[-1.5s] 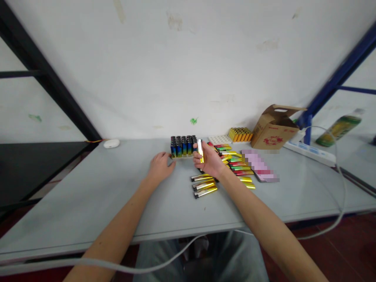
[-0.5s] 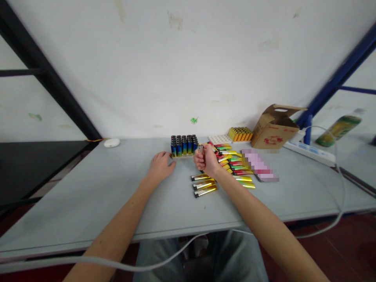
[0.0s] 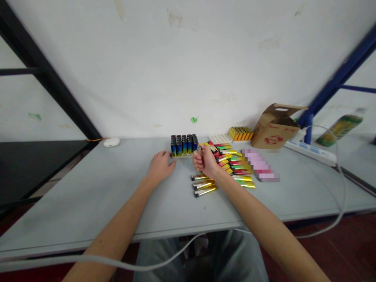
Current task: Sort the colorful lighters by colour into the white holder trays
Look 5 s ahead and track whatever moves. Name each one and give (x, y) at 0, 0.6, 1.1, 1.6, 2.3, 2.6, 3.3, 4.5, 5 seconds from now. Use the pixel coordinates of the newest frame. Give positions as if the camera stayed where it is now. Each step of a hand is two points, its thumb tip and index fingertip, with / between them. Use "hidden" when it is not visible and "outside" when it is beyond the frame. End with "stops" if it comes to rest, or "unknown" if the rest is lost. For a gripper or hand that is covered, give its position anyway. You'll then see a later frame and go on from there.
gold lighter: (200, 152) (199, 154) (197, 154) (194, 150) (193, 147) stops
right hand: (198, 146)/(201, 157) (202, 141)/(197, 154) (193, 151)/(190, 150) (192, 150)/(194, 138) (194, 150)/(192, 142) (191, 149)/(188, 146) (194, 148)/(191, 143) (192, 146)/(189, 143) (204, 142)/(201, 138)

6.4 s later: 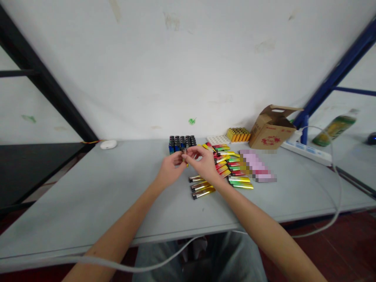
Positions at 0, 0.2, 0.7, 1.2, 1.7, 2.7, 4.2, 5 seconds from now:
gold lighter: (185, 157) (184, 156) (176, 155) (165, 151) (164, 155) (164, 156) (169, 156) (170, 158)
left hand: (191, 159)/(191, 157) (191, 158)/(191, 154) (180, 154)/(180, 151) (168, 151)/(170, 146) (159, 140)/(169, 153) (161, 141)/(164, 162) (167, 149)/(169, 162) (169, 150)/(175, 156)
right hand: (184, 156)/(185, 153) (188, 152)/(184, 151) (204, 139)/(192, 145) (189, 159)/(182, 159) (182, 184)/(179, 167) stops

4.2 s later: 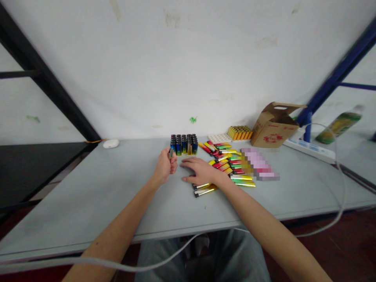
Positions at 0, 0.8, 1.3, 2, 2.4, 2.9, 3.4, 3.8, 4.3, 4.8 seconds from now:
gold lighter: (171, 154) (172, 157) (179, 153) (188, 154) (192, 149) (185, 149) stops
left hand: (168, 148)/(171, 161) (171, 149)/(177, 155) (184, 149)/(184, 153) (190, 157)/(191, 163) (176, 153)/(179, 155) (166, 151)/(167, 148) (176, 160)/(171, 153) (175, 161)/(170, 153) stops
right hand: (183, 181)/(180, 166) (182, 181)/(179, 166) (195, 150)/(191, 148) (189, 151)/(190, 146) (192, 149)/(191, 147) (187, 149)/(185, 147) (187, 150)/(184, 147) (190, 153)/(185, 142) (200, 150)/(199, 147) (194, 158)/(197, 154)

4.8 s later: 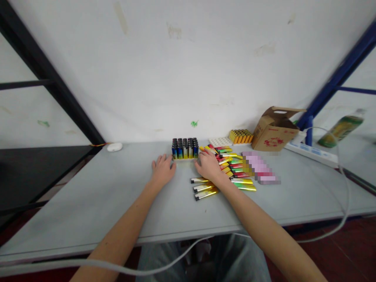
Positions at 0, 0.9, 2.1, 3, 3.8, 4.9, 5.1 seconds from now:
gold lighter: (190, 151) (186, 150) (177, 144) stops
gold lighter: (186, 152) (180, 150) (172, 145) stops
tray of blue lighters: (185, 150) (181, 148) (171, 142) stops
empty white holder tray: (220, 142) (220, 142) (220, 142) (219, 143) (199, 154) (188, 163) (182, 162)
red and yellow lighter: (205, 151) (205, 151) (205, 151) (205, 151) (185, 165) (172, 169) (170, 169)
yellow and silver lighter: hidden (210, 150) (210, 150) (210, 150) (190, 163) hidden hidden
left hand: (173, 163)/(172, 156) (169, 158)/(169, 157) (165, 159)/(160, 155) (194, 171)/(194, 166) (191, 170)/(190, 159) (181, 172)/(182, 159) (177, 169)/(180, 158)
right hand: (195, 161)/(198, 158) (189, 161)/(191, 158) (182, 156)/(185, 148) (207, 153)/(211, 149) (200, 164)/(197, 164) (199, 160)/(196, 156) (208, 165)/(202, 160)

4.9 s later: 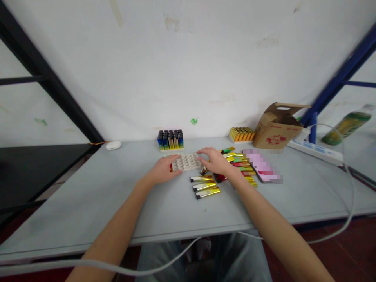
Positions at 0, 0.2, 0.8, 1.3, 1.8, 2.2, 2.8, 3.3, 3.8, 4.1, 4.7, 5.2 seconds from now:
gold lighter: (204, 170) (206, 167) (204, 163) (207, 151) (205, 152) (207, 154) (211, 153) (208, 152) (203, 154) (195, 159) (194, 161) (194, 162)
red and yellow lighter: (171, 168) (169, 168) (161, 168) (150, 169) stops
left hand: (181, 170)/(182, 157) (177, 168)/(179, 156) (175, 167)/(178, 156) (179, 169)/(181, 157) (180, 169)/(181, 158) (181, 169)/(181, 155) (182, 169)/(182, 157) (182, 169)/(183, 157) (184, 162)/(184, 155) (192, 156)/(192, 155) stops
right hand: (199, 159)/(196, 154) (209, 163)/(202, 159) (202, 166)/(200, 164) (202, 148)/(200, 148) (209, 141)/(200, 152) (208, 140)/(206, 156) (210, 144)/(213, 157) (205, 146)/(209, 157) (206, 143)/(199, 157) (195, 151)/(193, 160) (192, 154)/(191, 163) (193, 154)/(191, 163)

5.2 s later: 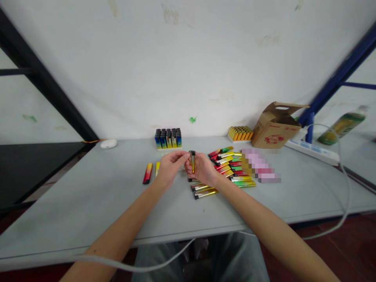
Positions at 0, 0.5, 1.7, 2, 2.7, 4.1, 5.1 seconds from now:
gold lighter: (193, 161) (192, 162) (182, 157) (171, 154) (173, 157) (174, 159) (177, 160)
left hand: (191, 155)/(189, 157) (190, 155)/(188, 162) (184, 150)/(187, 152) (172, 145)/(176, 153) (172, 147)/(173, 165) (174, 150)/(174, 165) (178, 155)/(183, 160)
right hand: (191, 154)/(190, 163) (189, 151)/(187, 164) (187, 157)/(184, 160) (201, 148)/(197, 148) (200, 157)/(194, 156) stops

